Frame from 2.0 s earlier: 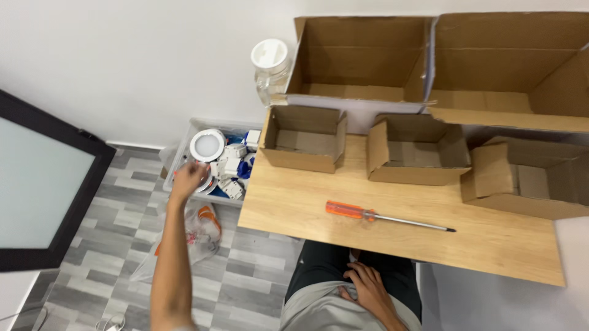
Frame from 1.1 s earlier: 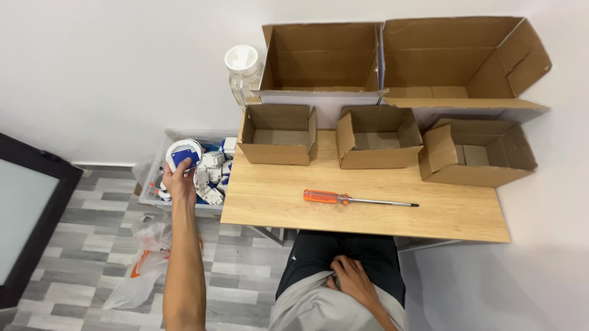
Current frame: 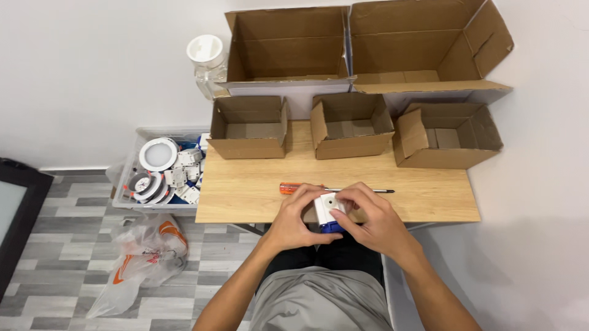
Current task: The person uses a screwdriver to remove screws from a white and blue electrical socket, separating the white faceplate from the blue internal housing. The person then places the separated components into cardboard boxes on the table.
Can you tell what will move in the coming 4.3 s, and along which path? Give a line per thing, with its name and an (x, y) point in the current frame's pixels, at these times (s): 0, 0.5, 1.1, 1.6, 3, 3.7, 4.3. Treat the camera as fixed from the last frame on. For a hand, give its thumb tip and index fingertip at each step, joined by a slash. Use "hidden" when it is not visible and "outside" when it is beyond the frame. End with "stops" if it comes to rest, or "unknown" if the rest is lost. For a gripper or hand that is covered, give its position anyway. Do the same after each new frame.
right hand: (333, 213)/(335, 199) (326, 206)/(325, 203) (327, 208)/(325, 202) (326, 206)/(321, 206) (328, 208)/(325, 208) (337, 212)/(321, 203) (329, 209)/(323, 201)

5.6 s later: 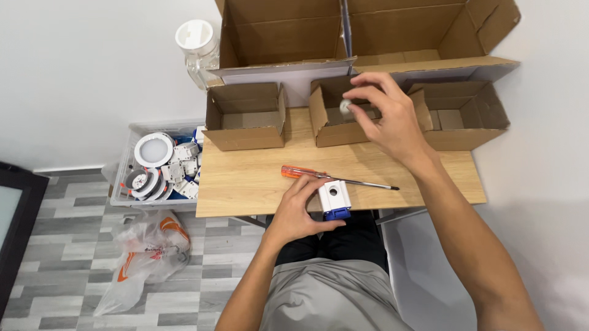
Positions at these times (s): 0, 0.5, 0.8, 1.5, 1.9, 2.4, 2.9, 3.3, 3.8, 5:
white and blue electrical socket: (335, 200) (291, 199) (258, 187) (307, 174) stops
orange-handled screwdriver: (322, 176) (322, 176) (322, 179) (430, 177) (420, 200) (376, 200) (370, 215) (369, 223) (376, 224) (365, 236)
left hand: (343, 225)/(332, 179) (308, 222)/(285, 177) (282, 205)/(253, 166) (323, 186)/(305, 157) (327, 200)/(322, 176) (306, 197)/(314, 199) (312, 221)/(317, 219) (307, 228)/(311, 232) (317, 242)/(312, 240) (312, 248)/(310, 240)
right hand: (350, 105)/(345, 96) (321, 172)/(315, 160) (298, 181)/(290, 164) (476, 174)/(489, 169) (459, 197)/(458, 192) (406, 211)/(404, 202) (403, 224)/(402, 211) (396, 235)/(403, 220) (407, 236)/(406, 222) (389, 249)/(380, 229)

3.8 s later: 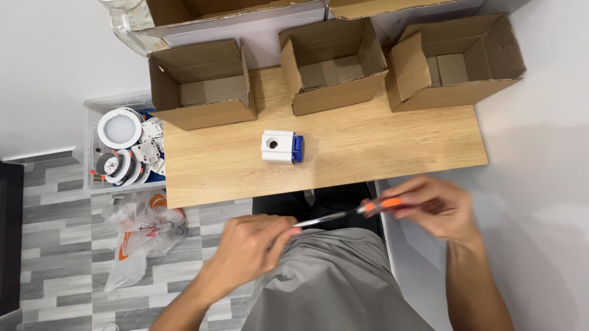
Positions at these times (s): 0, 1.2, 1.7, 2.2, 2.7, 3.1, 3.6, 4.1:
orange-handled screwdriver: (364, 209) (352, 222) (341, 225) (375, 199) (395, 166) (389, 161) (390, 161) (389, 156)
left hand: (299, 232)/(294, 229) (295, 237)/(292, 227) (299, 233)/(299, 229) (301, 210)/(297, 171) (299, 164)/(298, 137) (300, 161)/(298, 136) (299, 161)/(298, 138) (298, 166)/(300, 141)
right hand: (400, 214)/(399, 201) (380, 231)/(370, 210) (363, 230)/(358, 222) (404, 205)/(400, 190) (426, 171)/(430, 163) (421, 163)/(423, 156) (423, 142)/(421, 182) (416, 161)/(411, 150)

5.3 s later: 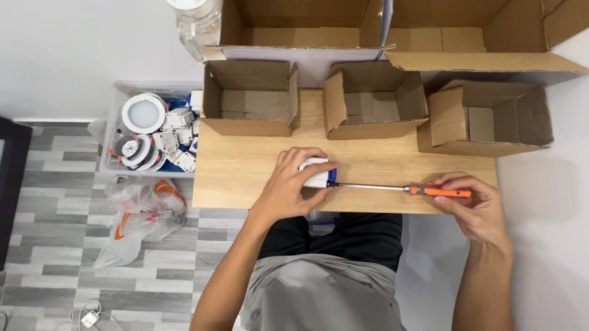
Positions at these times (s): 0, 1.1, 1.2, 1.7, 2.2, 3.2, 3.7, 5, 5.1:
white and blue electrical socket: (318, 173) (314, 161) (316, 162) (314, 162) (315, 164) stops
orange-handled screwdriver: (412, 188) (408, 190) (408, 191) (409, 185) (411, 187) (410, 183) (420, 188) (435, 175) (435, 176)
small metal screw: hidden hidden hidden hidden (329, 187) (329, 186) (330, 186) (242, 91) (242, 91)
left hand: (329, 186)/(336, 165) (330, 172)/(331, 152) (330, 173)/(332, 153) (329, 174)/(331, 153) (330, 177)/(332, 156) (330, 175)/(332, 154) (331, 178)/(332, 156) (331, 183)/(326, 147) (330, 182)/(327, 153)
right hand: (437, 202)/(445, 191) (441, 182)/(427, 183) (438, 189)/(430, 182) (431, 199)/(437, 168) (437, 197)/(440, 184) (432, 196)/(430, 168) (448, 201)/(458, 192) (467, 187)/(473, 174) (471, 183)/(473, 171)

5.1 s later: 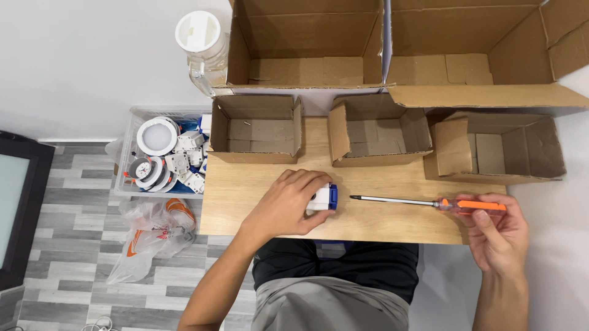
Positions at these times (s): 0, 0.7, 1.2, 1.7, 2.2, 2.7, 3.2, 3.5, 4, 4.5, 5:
white and blue electrical socket: (320, 197) (325, 201) (325, 201) (338, 205) stops
orange-handled screwdriver: (442, 204) (424, 209) (421, 211) (433, 221) (430, 219) (431, 222) (430, 222) (432, 220) stops
left hand: (333, 213)/(330, 183) (344, 216)/(339, 187) (344, 217)/(339, 192) (356, 223)/(352, 199) (356, 220)/(353, 199) stops
right hand: (479, 212)/(481, 200) (463, 213)/(463, 204) (460, 214)/(459, 204) (467, 220)/(467, 223) (454, 236)/(461, 220) (460, 227)/(458, 216) (460, 223)/(447, 214) (461, 223)/(459, 214) (463, 212)/(449, 213) (457, 231)/(472, 205) (469, 223)/(465, 212)

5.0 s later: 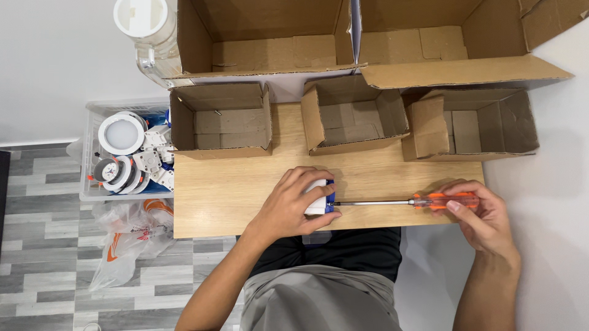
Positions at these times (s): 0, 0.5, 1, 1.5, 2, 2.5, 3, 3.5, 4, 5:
orange-handled screwdriver: (416, 202) (415, 206) (418, 206) (420, 207) (432, 204) (432, 201) (434, 198) (435, 195) (432, 206) (421, 210)
small metal screw: hidden (332, 204) (332, 204) (334, 205) (337, 202) (337, 197) (272, 136) (205, 120) stops
left hand: (342, 212)/(334, 190) (341, 212)/(334, 190) (341, 212)/(334, 188) (341, 214)/(334, 191) (343, 218)/(337, 188) (339, 208)/(335, 192) (276, 140)/(273, 127) (332, 222)/(328, 175) (335, 210)/(332, 189) (341, 209)/(340, 197)
right hand: (451, 205)/(447, 195) (450, 200)/(433, 203) (443, 219)/(454, 209) (448, 216)/(451, 205) (462, 217)/(475, 209) (461, 214)/(473, 207) (463, 213)/(476, 206) (468, 205)/(473, 199) (471, 210)/(471, 204) (459, 215)/(459, 207)

